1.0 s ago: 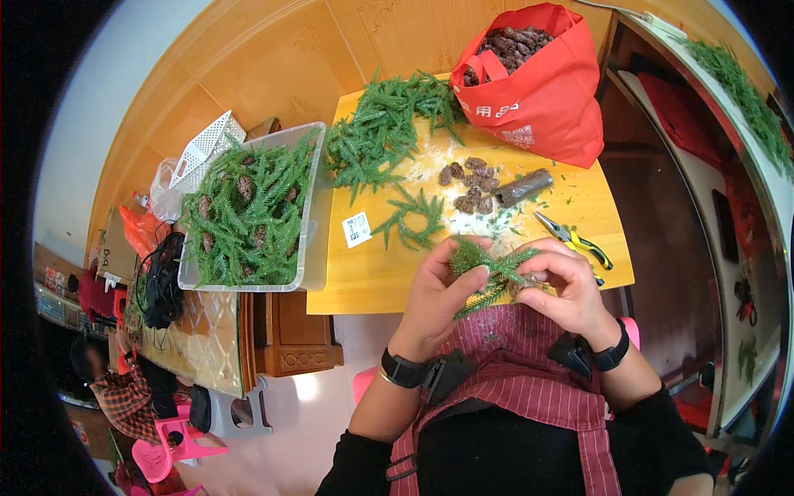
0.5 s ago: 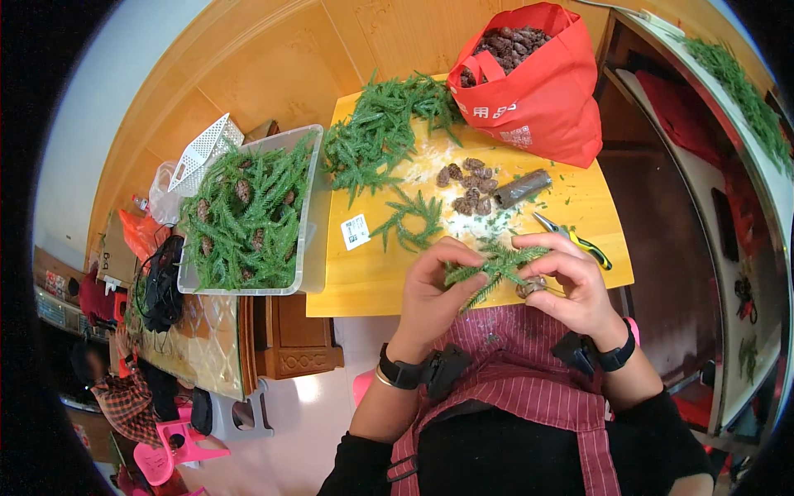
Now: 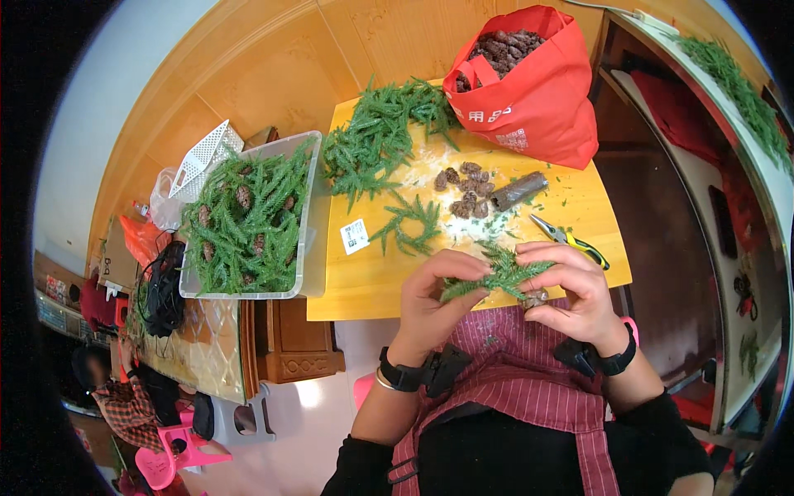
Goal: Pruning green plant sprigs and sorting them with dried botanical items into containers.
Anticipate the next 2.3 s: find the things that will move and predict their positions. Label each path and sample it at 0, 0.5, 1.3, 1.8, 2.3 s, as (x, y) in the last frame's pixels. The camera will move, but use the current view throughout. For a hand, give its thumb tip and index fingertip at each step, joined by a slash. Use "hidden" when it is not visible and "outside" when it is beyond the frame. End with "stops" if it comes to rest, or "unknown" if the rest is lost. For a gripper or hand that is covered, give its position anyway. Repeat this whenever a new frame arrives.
green pine sprig wreath: (499, 275) (497, 277) (492, 255) (496, 254) (500, 263)
small brown pine cone: (533, 298) (533, 299) (520, 295) (517, 283) (513, 272)
left hand: (484, 292)/(470, 276) (484, 292)/(481, 272) (469, 257)/(467, 240) (476, 260)/(476, 240) (492, 265)/(488, 249)
right hand: (523, 320)/(526, 290) (525, 321)/(527, 291) (513, 313)/(514, 283) (512, 300)/(521, 274) (515, 288)/(544, 240)

